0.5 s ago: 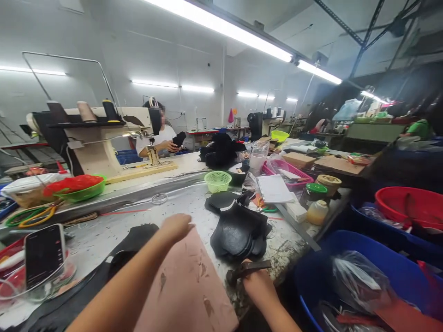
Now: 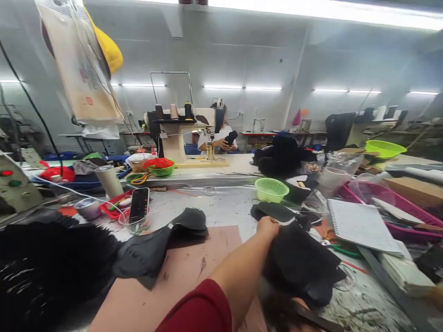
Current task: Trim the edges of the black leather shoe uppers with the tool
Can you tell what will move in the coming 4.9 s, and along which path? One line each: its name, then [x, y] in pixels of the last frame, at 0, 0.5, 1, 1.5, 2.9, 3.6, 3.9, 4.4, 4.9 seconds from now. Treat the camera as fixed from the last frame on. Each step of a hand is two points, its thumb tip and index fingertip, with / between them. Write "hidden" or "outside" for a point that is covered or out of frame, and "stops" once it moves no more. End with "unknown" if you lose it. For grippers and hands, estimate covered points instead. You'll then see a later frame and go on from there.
small hammer with wooden handle: [301, 309] [296, 307] [291, 304] [286, 300] [278, 303] [260, 317] [252, 323] [241, 327] [232, 331]
black leather shoe upper: [296, 245] outside outside outside outside outside outside outside outside
left hand: [281, 222]/[277, 220] [208, 312]/[227, 296] [238, 308]/[238, 305] [242, 303]/[247, 298] [232, 309]/[235, 318] [211, 319]/[219, 330] [204, 322]/outside [195, 324]/outside [189, 326]/outside

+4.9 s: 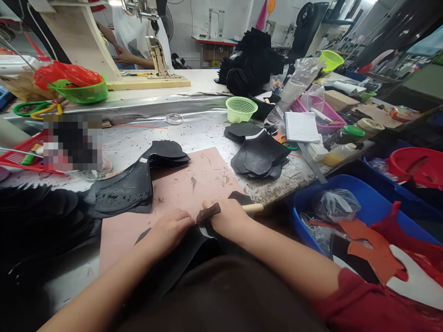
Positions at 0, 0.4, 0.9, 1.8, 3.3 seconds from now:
small hammer with wooden handle: [224, 212] [222, 208] [207, 216] [186, 220] hidden
black leather shoe upper: [195, 247] [191, 250] [181, 257] [170, 261] [178, 209]
left hand: [189, 225]/[194, 228] [182, 228]/[189, 232] [168, 234]/[176, 238] [144, 244]/[155, 247] [158, 203]/[172, 200]
right hand: [213, 210]/[209, 210] [206, 216]/[204, 218] [195, 224]/[192, 226] [171, 231]/[170, 233] unknown

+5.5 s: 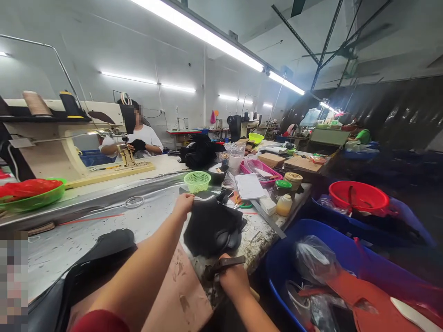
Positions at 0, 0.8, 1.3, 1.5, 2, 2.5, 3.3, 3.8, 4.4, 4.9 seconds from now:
small hammer with wooden handle: [230, 272] [223, 277] [202, 278] [202, 278] [198, 276] [202, 278] [194, 297] [187, 309] outside outside
right hand: [226, 270]/[219, 266] [211, 280]/[208, 279] [188, 282]/[189, 286] [189, 283]/[190, 287] [185, 278]/[184, 282] [190, 282]/[188, 283] [179, 304]/[177, 305] [168, 326]/[167, 327] outside outside

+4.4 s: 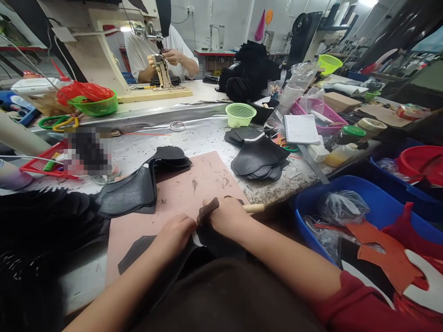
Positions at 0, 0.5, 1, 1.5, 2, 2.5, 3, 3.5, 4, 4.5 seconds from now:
small hammer with wooden handle: [224, 210] [219, 213] [215, 212] [205, 218] [191, 226] [175, 233] [162, 234] [149, 234] [228, 215] [253, 198]
black leather shoe upper: [205, 243] [189, 253] [184, 258] [179, 264] [173, 270] [167, 272] [168, 272] [172, 270] [203, 251] [129, 143]
left hand: [190, 228]/[197, 231] [184, 232]/[191, 236] [176, 237]/[185, 240] [163, 243]/[174, 246] [149, 250]/[159, 253] [136, 255]/[148, 258] [116, 280]/[136, 269] [119, 282]/[133, 275] [202, 267]/[202, 254] [122, 131]/[128, 135]
right hand: [212, 213]/[209, 214] [205, 217]/[203, 219] [199, 219]/[196, 220] [193, 230]/[189, 230] [177, 235]/[174, 235] [161, 242]/[159, 240] [147, 242]/[146, 241] [135, 243]/[135, 240] [218, 215]/[215, 216] [243, 196]/[238, 198]

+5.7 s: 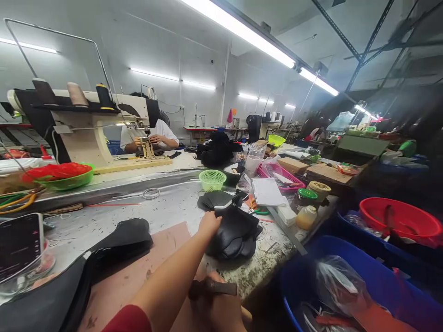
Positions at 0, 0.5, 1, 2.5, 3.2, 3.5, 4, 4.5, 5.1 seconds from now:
small hammer with wooden handle: [219, 294] [221, 294] [222, 293] [270, 314] [212, 278] [209, 272] [211, 269] [207, 280] [198, 300]
black leather shoe upper: [230, 224] [236, 222] [227, 223] outside outside outside outside outside outside
left hand: [220, 217]/[216, 213] [240, 221]/[235, 202] [248, 273]/[249, 256] outside/[146, 327] [174, 310]/[181, 299] [176, 307]/[185, 302] [174, 307]/[180, 307] [166, 321]/[173, 321] outside

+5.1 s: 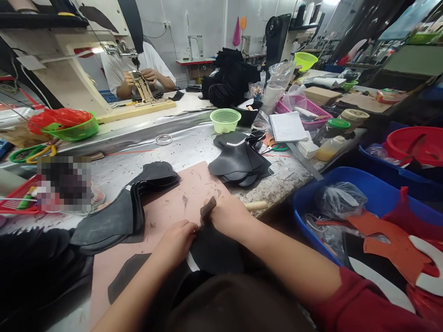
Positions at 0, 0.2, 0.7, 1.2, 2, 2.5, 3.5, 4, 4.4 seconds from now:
small hammer with wooden handle: [225, 209] [222, 212] [215, 223] [208, 232] [197, 242] [186, 246] [170, 252] [158, 260] [149, 257]
black leather shoe upper: [210, 252] [209, 253] [202, 260] [183, 277] [167, 293] [158, 298] [157, 307] stops
left hand: [191, 235]/[199, 234] [189, 239]/[197, 237] [180, 248]/[191, 246] [173, 255]/[182, 258] [162, 267]/[174, 269] [148, 278]/[160, 279] [126, 290]/[140, 289] [117, 295]/[130, 294] [111, 311]/[124, 302]
right hand: [214, 215]/[209, 214] [212, 220]/[211, 221] [205, 231]/[202, 228] [195, 237]/[194, 238] [185, 247]/[183, 248] [173, 256]/[170, 256] [157, 268]/[155, 267] [145, 274]/[143, 270] [134, 276]/[133, 273]

